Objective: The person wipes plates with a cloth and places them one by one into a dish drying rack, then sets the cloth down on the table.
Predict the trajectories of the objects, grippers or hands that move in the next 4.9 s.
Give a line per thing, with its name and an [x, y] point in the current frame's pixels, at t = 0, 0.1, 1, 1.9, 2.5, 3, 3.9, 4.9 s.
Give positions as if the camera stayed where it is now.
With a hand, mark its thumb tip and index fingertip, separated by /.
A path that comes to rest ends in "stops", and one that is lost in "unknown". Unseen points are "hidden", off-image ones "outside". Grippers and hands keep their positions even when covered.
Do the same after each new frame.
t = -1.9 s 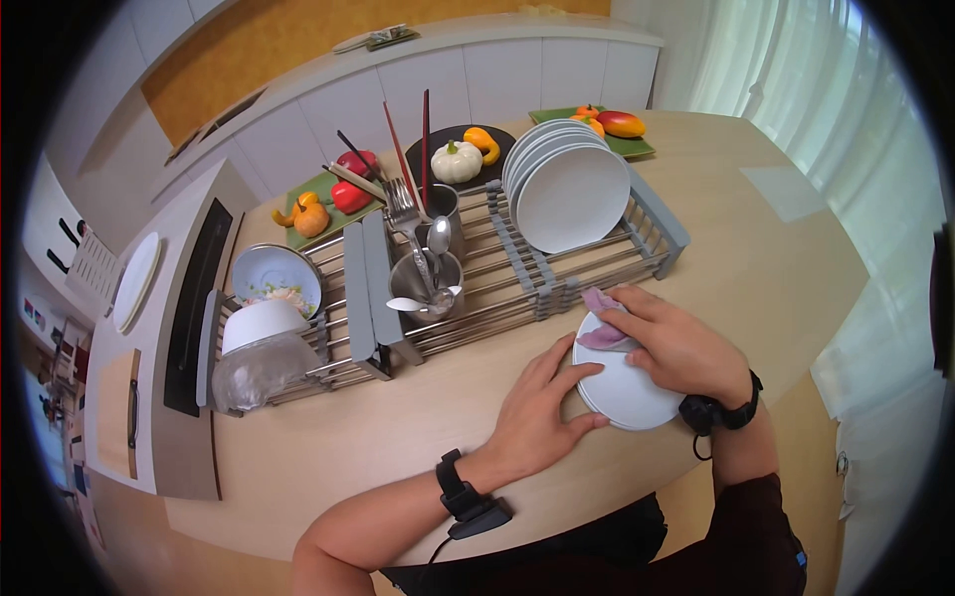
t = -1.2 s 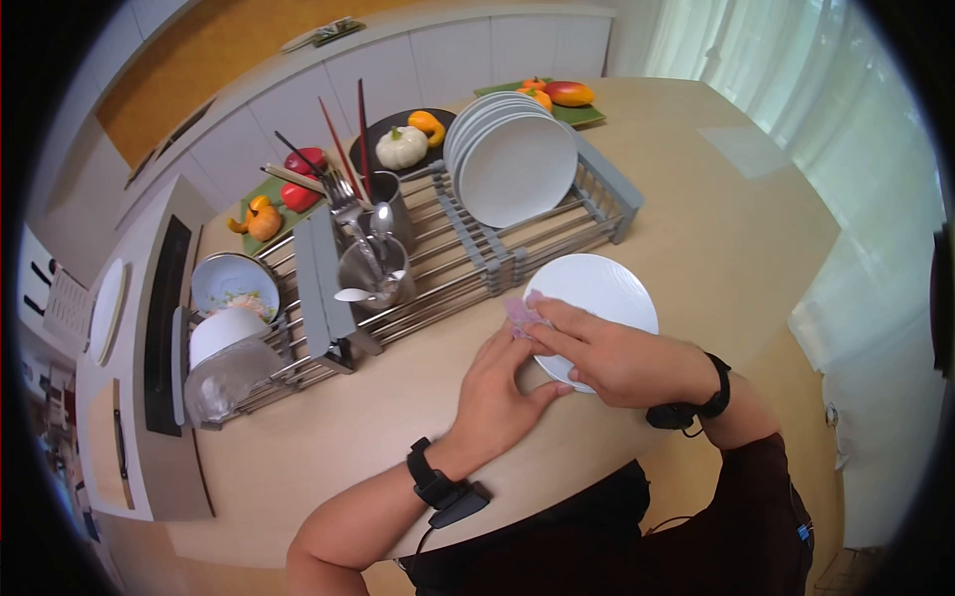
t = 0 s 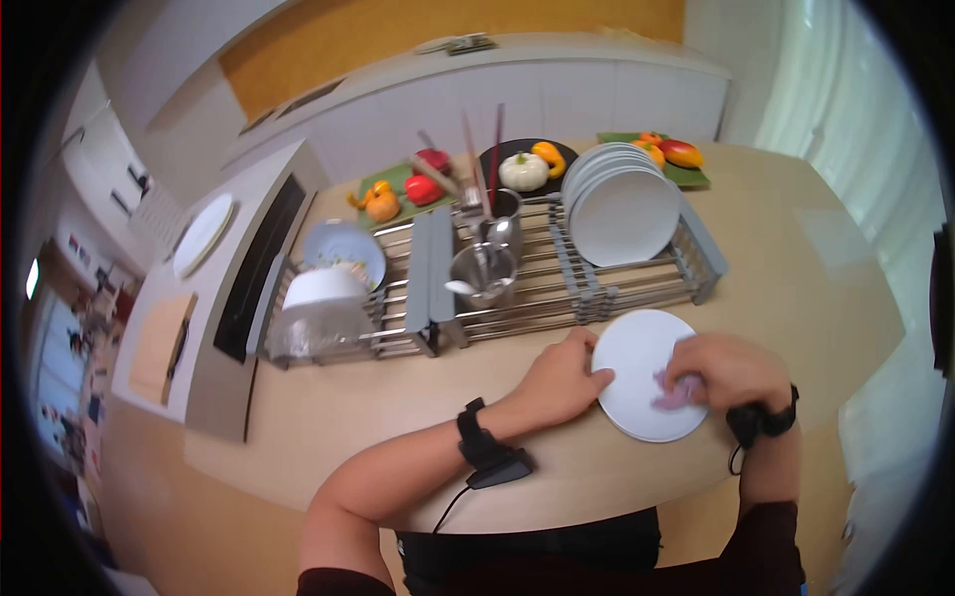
purple and gray cloth: [679, 392] [688, 361] [705, 293] [717, 284] [658, 330] [654, 344] [629, 393] [640, 402]
white plate: [651, 374] [656, 373] [700, 192] [657, 233] [655, 232] [629, 236] stops
white plate: hidden hidden [658, 383] [658, 383] [658, 383] [652, 383] [648, 375] [632, 364]
left hand: [612, 376]/[595, 344] [609, 376]/[598, 353] [616, 179]/[612, 143] [605, 208]/[628, 184] [598, 224]/[600, 191] [611, 400]/[599, 368] [605, 397]/[590, 386] [587, 376]/[579, 351]
right hand: [694, 394]/[673, 385] [704, 366]/[689, 351] [715, 275]/[703, 256] [724, 274]/[723, 259] [671, 340]/[663, 323] [671, 365]/[666, 328] [643, 417]/[627, 387] [656, 403]/[642, 388]

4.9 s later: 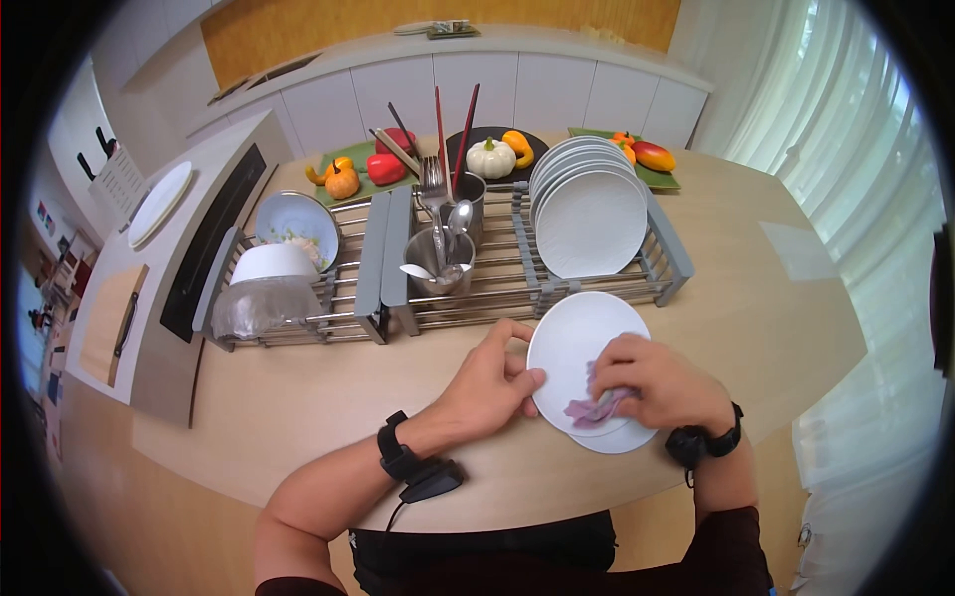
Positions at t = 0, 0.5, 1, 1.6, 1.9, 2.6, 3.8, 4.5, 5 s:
purple and gray cloth: [600, 404] [665, 279] [660, 291] [652, 293] [626, 334] [595, 351] [662, 324] [719, 277] [710, 275]
white plate: [591, 364] [620, 370] [629, 188] [601, 227] [599, 227] [599, 227] [599, 227] hidden hidden
white plate: [615, 443] [615, 443] [615, 443] [615, 443] [615, 443] [605, 385] [598, 388] [689, 239] [661, 249]
left hand: [544, 374]/[536, 347] [557, 378]/[547, 353] [572, 192]/[589, 149] [577, 199]/[599, 171] [580, 241]/[591, 203] [563, 410]/[551, 394] [528, 380]/[528, 359] [591, 185]/[612, 168] [590, 201]/[612, 185]
right hand: [616, 406]/[603, 390] [663, 312]/[652, 280] [675, 282]/[671, 258] [661, 296]/[659, 276] [642, 339]/[628, 321] [608, 363]/[607, 330] [667, 325]/[659, 301] [729, 263]/[722, 258] [720, 266]/[714, 257]

